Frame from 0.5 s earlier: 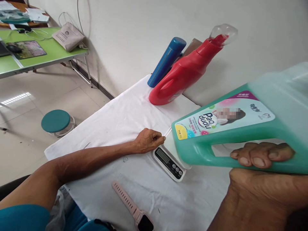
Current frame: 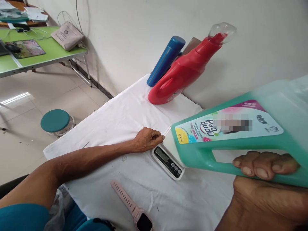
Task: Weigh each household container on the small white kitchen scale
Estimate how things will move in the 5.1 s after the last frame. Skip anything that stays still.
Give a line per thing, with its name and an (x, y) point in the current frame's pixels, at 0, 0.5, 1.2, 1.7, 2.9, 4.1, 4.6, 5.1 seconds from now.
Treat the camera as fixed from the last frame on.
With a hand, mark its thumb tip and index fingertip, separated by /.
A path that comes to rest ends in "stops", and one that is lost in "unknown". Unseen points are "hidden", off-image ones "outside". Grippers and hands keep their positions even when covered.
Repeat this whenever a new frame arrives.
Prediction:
large translucent jug of green detergent: hidden (256, 132) (256, 132) (256, 132) outside hidden outside outside
left hand: (163, 137)/(151, 141) (163, 137)/(151, 141) (164, 138)/(151, 140) (164, 138)/(151, 140) (164, 137)/(151, 142) (165, 138)/(153, 143) (172, 120)/(161, 124) (186, 70)/(170, 79)

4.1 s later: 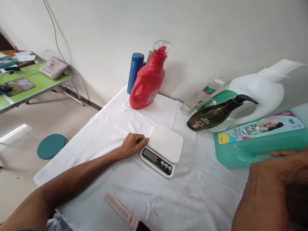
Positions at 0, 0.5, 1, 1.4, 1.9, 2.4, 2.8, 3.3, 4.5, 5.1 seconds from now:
red detergent bottle with clear cap: (148, 81) (148, 81) (149, 82) (140, 91) (154, 102) (193, 120) stops
left hand: (147, 139)/(139, 146) (146, 122)/(140, 127) (148, 80)/(139, 88) (144, 88)/(129, 99) (156, 99)/(123, 112) (208, 123)/(161, 125) (208, 124)/(164, 126) (161, 99)/(155, 114) (137, 110)/(128, 124) (180, 120)/(170, 108)

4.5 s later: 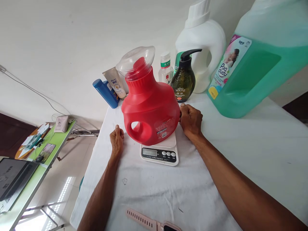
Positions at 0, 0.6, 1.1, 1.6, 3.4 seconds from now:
red detergent bottle with clear cap: (150, 109) (150, 109) (151, 110) (149, 99) (152, 76)
left hand: (117, 124)/(119, 138) (116, 124)/(123, 113) (132, 110)/(134, 116) (128, 91)/(125, 112) unknown

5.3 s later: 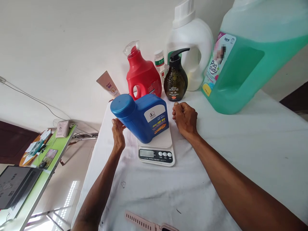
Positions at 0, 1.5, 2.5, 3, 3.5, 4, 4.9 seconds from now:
blue plastic bottle: (143, 117) (143, 117) (142, 119) (152, 79) (193, 77) (194, 84) (192, 84)
beige Rejoice conditioner tube: (109, 85) (109, 85) (109, 85) (109, 85) (109, 85) (109, 85) (107, 91)
right hand: (175, 103)/(173, 111) (175, 115)/(172, 115) (171, 111)/(169, 112) (181, 110)/(173, 112) (173, 117)/(170, 118) (171, 115)/(166, 121) (179, 114)/(177, 117)

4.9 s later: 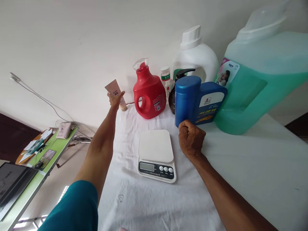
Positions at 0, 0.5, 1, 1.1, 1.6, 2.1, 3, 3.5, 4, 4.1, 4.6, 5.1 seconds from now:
beige Rejoice conditioner tube: (114, 99) (113, 101) (142, 118) (142, 118) (143, 119) (143, 119) (143, 119) (142, 121) (147, 116) (159, 113) (213, 110) (208, 111)
right hand: (183, 129)/(180, 131) (181, 128)/(178, 130) (181, 128)/(175, 129) (181, 128)/(175, 130) (178, 129)/(173, 132) (175, 131)/(172, 133) (142, 225)/outside (147, 211)/(147, 220) (144, 218)/(143, 218) (145, 217)/(144, 218) (140, 223)/(143, 218) (146, 216)/(145, 217)

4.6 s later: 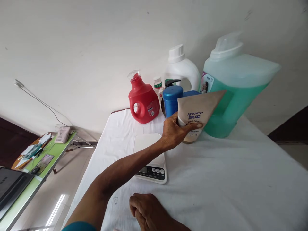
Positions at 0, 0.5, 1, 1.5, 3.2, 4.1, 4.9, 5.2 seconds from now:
red detergent bottle with clear cap: (143, 101) (143, 101) (143, 101) (132, 108) (139, 129) (139, 129) (142, 126) (142, 125)
left hand: (209, 124)/(195, 117) (173, 116)/(163, 113) (134, 96)/(135, 107) (128, 102)/(124, 113) (105, 136)/(115, 146) (118, 146)/(116, 158) (112, 131)/(119, 135) (121, 130)/(121, 144)
right hand: (133, 222)/(136, 218) (139, 216)/(138, 216) (135, 221)/(138, 216) (141, 216)/(139, 215) (140, 212)/(139, 214) (139, 210)/(138, 214) (142, 211)/(140, 215) (141, 208)/(139, 214)

